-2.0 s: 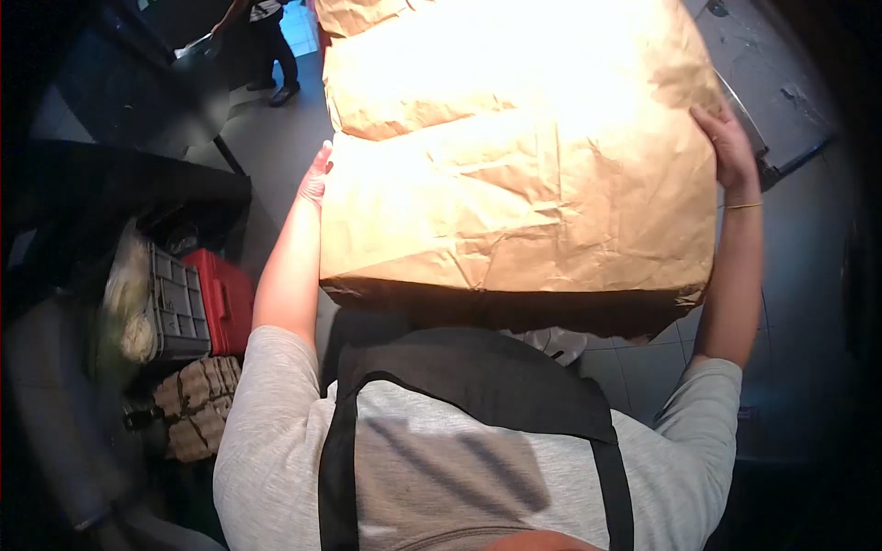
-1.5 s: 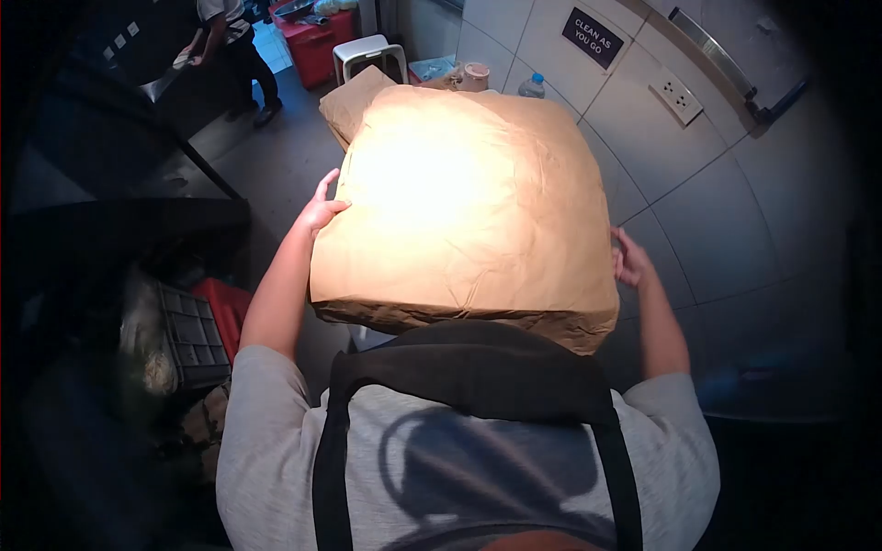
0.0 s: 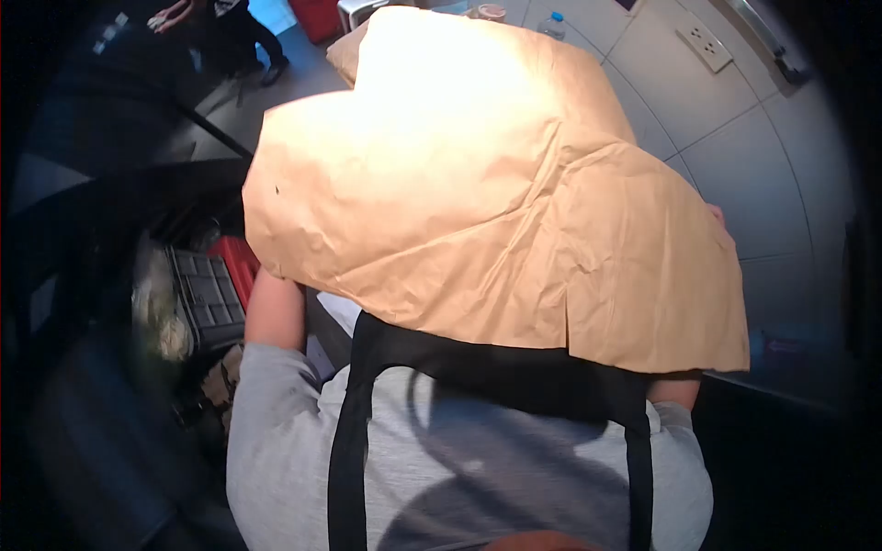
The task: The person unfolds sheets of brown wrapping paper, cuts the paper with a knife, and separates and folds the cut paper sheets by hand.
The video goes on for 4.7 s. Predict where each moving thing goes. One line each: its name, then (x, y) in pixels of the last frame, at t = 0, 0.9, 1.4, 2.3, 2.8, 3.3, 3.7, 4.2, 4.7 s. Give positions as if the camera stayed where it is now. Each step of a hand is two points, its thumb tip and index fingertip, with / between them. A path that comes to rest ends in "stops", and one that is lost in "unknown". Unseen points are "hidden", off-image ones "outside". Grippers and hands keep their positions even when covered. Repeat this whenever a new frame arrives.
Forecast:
brown wrapping paper: (489, 207) (520, 118) (515, 129) (515, 148) (537, 130) (527, 137) (546, 86) (509, 55) (502, 30)
left hand: (316, 185)/(317, 170) (375, 114)/(353, 119) (391, 120)/(375, 83) (344, 47)/(339, 51) (456, 33)/(455, 42) (429, 78)/(410, 82) (412, 63)/(400, 66) (429, 86)/(427, 87) (496, 162)/(506, 175)
right hand: (679, 237)/(679, 230) (652, 111)/(645, 119) (622, 118)/(625, 122) (648, 139)/(651, 143) (649, 117)/(649, 121) (642, 123)/(642, 133) (640, 28)/(647, 28) (587, 71)/(574, 82) (569, 16)/outside

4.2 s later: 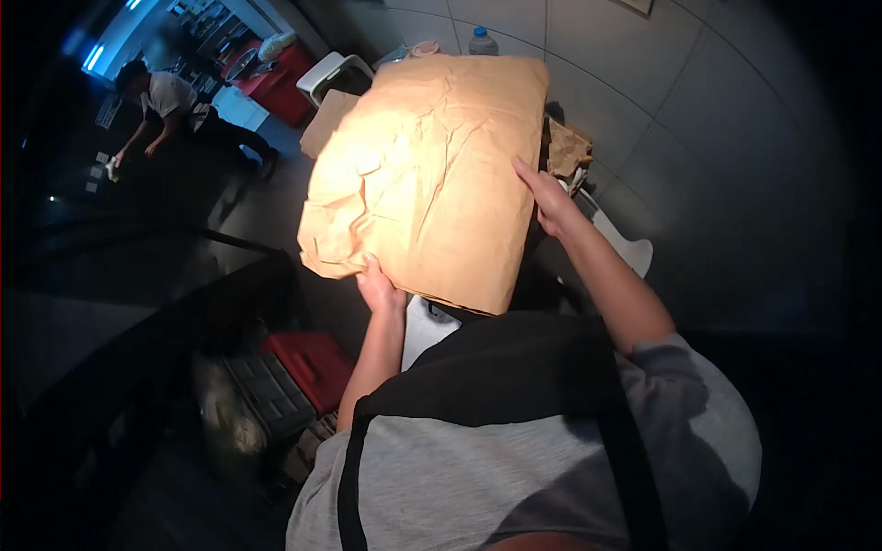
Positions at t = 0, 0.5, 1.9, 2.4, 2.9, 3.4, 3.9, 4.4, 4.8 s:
brown wrapping paper: (430, 182) (408, 168) (403, 253) (492, 172) (534, 161) (582, 116) (591, 149) (589, 179) (604, 184)
yellow-handled knife: hidden hidden hidden hidden (588, 116) (569, 120) (706, 200) (737, 262) (687, 236)
left hand: (368, 252)/(370, 244) (457, 288)/(470, 293) (174, 240)/(175, 224) (417, 231)/(419, 224) (488, 215)/(447, 159) (622, 206)/(641, 155) (612, 170)/(624, 137) (622, 156)/(634, 135) (659, 249)/(659, 207)
right hand: (518, 162)/(512, 172) (451, 146)/(430, 101) (556, 181)/(551, 165) (569, 112)/(574, 110) (613, 104)/(614, 103) (593, 154)/(592, 150) (725, 262)/(729, 245) (758, 330)/(768, 309) (708, 291)/(716, 274)

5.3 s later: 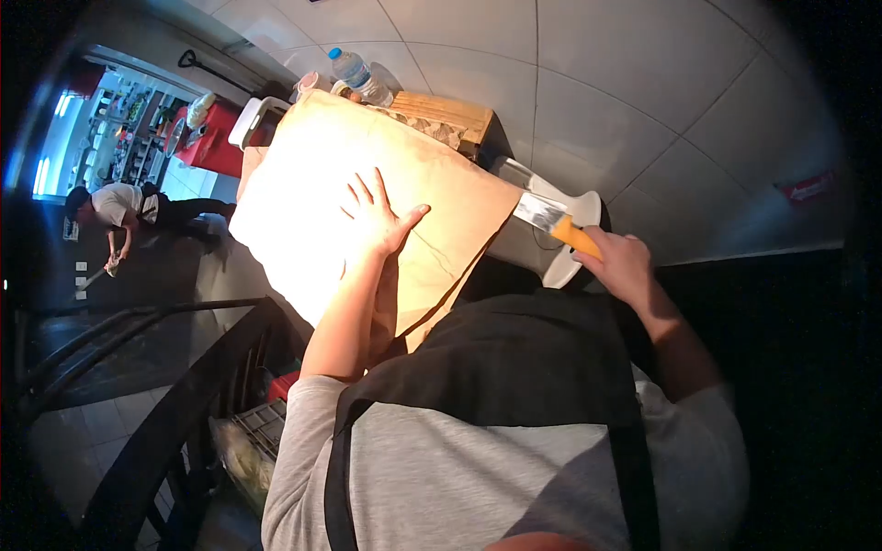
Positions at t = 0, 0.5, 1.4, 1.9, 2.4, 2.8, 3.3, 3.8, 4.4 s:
brown wrapping paper: (372, 218) (366, 210) hidden hidden hidden (364, 203) (367, 197) (374, 218) (375, 213)
yellow-handled knife: (540, 214) (538, 207) (521, 167) (517, 179) (512, 154) (480, 112) (530, 138) (586, 177) (600, 183)
right hand: (577, 255)/(588, 235) (578, 242)/(584, 216) (558, 186)/(560, 165) (529, 195)/(533, 175) (551, 174)/(554, 155) (527, 141)/(529, 124) (591, 175)/(594, 158) (654, 220)/(658, 194) (670, 223)/(675, 200)

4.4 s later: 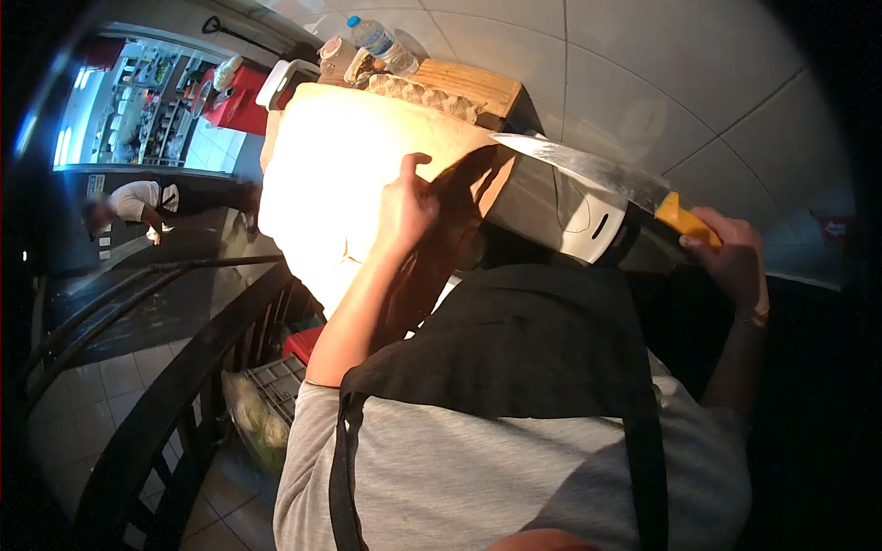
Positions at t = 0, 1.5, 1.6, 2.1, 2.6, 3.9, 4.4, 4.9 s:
brown wrapping paper: (372, 193) (354, 250) (353, 248) (344, 239) (335, 231) (353, 229) (355, 245) (346, 236)
yellow-handled knife: (613, 179) (406, 172) (385, 165) (353, 129) (308, 98) (435, 120) hidden hidden
left hand: (426, 196)/(427, 160) (357, 220)/(326, 194) unknown
right hand: (686, 236)/(696, 210) (452, 197)/(462, 177) (423, 186)/(431, 163) (384, 136)/(391, 118) (336, 95)/(343, 78) (473, 143)/(471, 121) (343, 136)/(358, 124) (368, 136)/(379, 123)

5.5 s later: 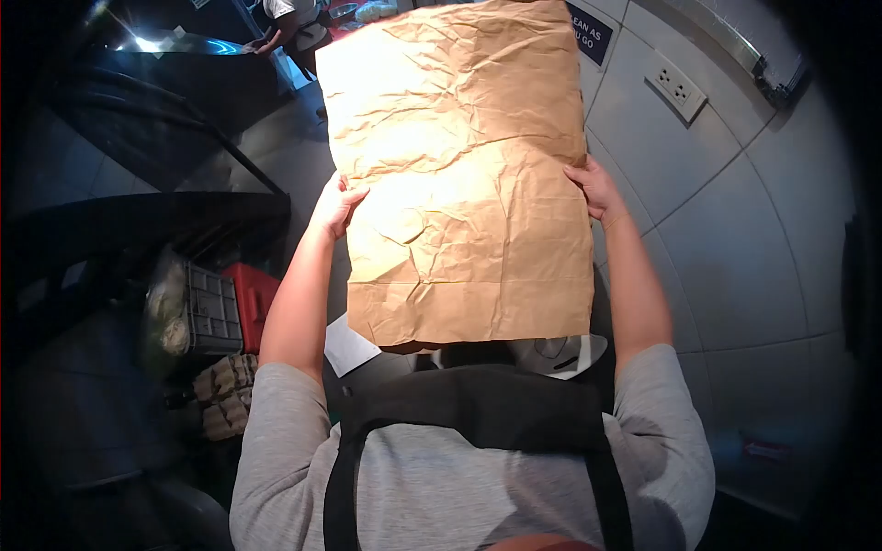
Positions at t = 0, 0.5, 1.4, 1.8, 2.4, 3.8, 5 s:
brown wrapping paper: (464, 179) (477, 235) (474, 239) (481, 226) (508, 224) (511, 236) (470, 228)
left hand: (368, 186)/(364, 163) (360, 188)/(366, 178) (383, 154)/(387, 149) (373, 200)/(378, 195) (434, 279)/(447, 238) (361, 216)/(367, 205) (401, 297)/(414, 254)
right hand: (564, 165)/(559, 152) (576, 169)/(570, 166) (641, 158)/(619, 154) (623, 277)/(608, 270) (545, 281)/(551, 265) (640, 289)/(649, 253) (493, 129)/(482, 66)

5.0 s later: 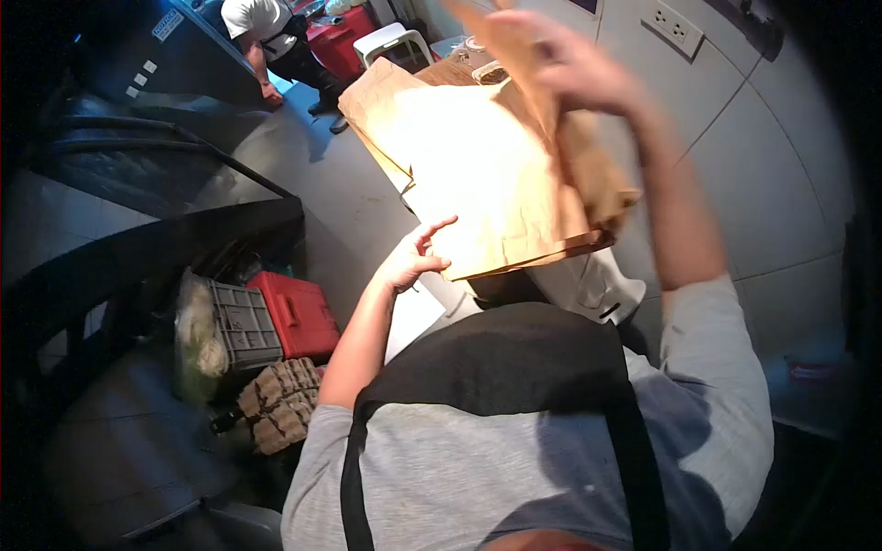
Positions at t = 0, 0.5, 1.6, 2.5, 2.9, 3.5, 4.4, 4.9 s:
brown wrapping paper: (510, 172) (549, 164) (519, 150) (507, 172) (493, 153) (513, 203) (495, 182) (561, 184)
left hand: (449, 258)/(451, 214) (468, 241)/(456, 201) (567, 184)/(562, 148) (459, 172)/(448, 163) (446, 192)/(435, 172) (493, 167)/(474, 129) (414, 124)/(430, 98) (299, 152)/(274, 151)
right hand: (517, 72)/(494, 15) (653, 226)/(629, 207) (588, 220)/(553, 200) (547, 132)/(543, 124) (537, 115)/(521, 107) (521, 159)/(511, 140) (537, 109)/(517, 91) (685, 125)/(665, 94)

